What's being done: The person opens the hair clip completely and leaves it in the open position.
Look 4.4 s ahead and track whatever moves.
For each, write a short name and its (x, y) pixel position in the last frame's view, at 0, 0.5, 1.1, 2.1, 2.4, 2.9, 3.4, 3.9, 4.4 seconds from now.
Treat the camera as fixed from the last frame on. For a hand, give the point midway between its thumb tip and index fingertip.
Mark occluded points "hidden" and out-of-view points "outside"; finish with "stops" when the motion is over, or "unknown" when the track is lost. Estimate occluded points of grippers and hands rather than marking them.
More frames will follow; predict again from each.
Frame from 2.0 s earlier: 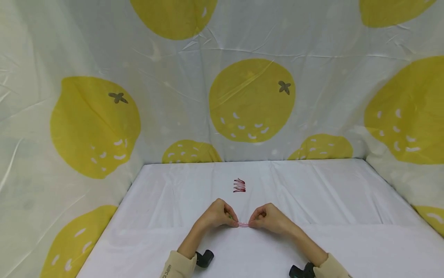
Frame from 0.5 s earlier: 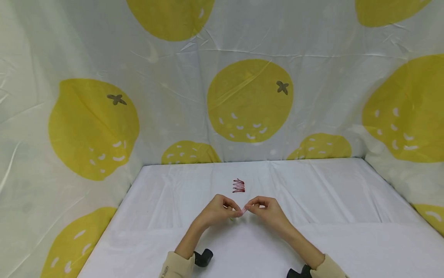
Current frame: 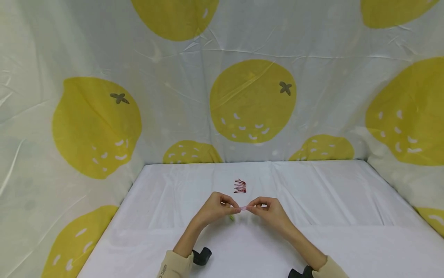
pink hair clip: (243, 208) (246, 208) (244, 206) (241, 202) (240, 198) (239, 194) stops
left hand: (235, 212) (238, 210) (237, 206) (232, 204) (230, 200) (229, 194) (229, 195) (222, 214) (224, 218)
right hand: (242, 209) (245, 212) (245, 209) (243, 206) (241, 200) (241, 194) (241, 194) (244, 212) (231, 221)

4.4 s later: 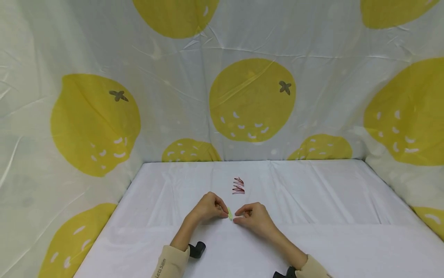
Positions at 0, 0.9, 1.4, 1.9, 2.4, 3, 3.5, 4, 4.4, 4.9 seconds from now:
light green hair clip: (230, 215) (231, 211) (232, 212) (236, 217) (235, 206) (235, 201) (235, 198) (237, 198) stops
left hand: (223, 216) (223, 210) (223, 214) (229, 215) (229, 203) (227, 200) stops
right hand: (230, 219) (232, 217) (232, 216) (229, 211) (233, 210) (235, 204) stops

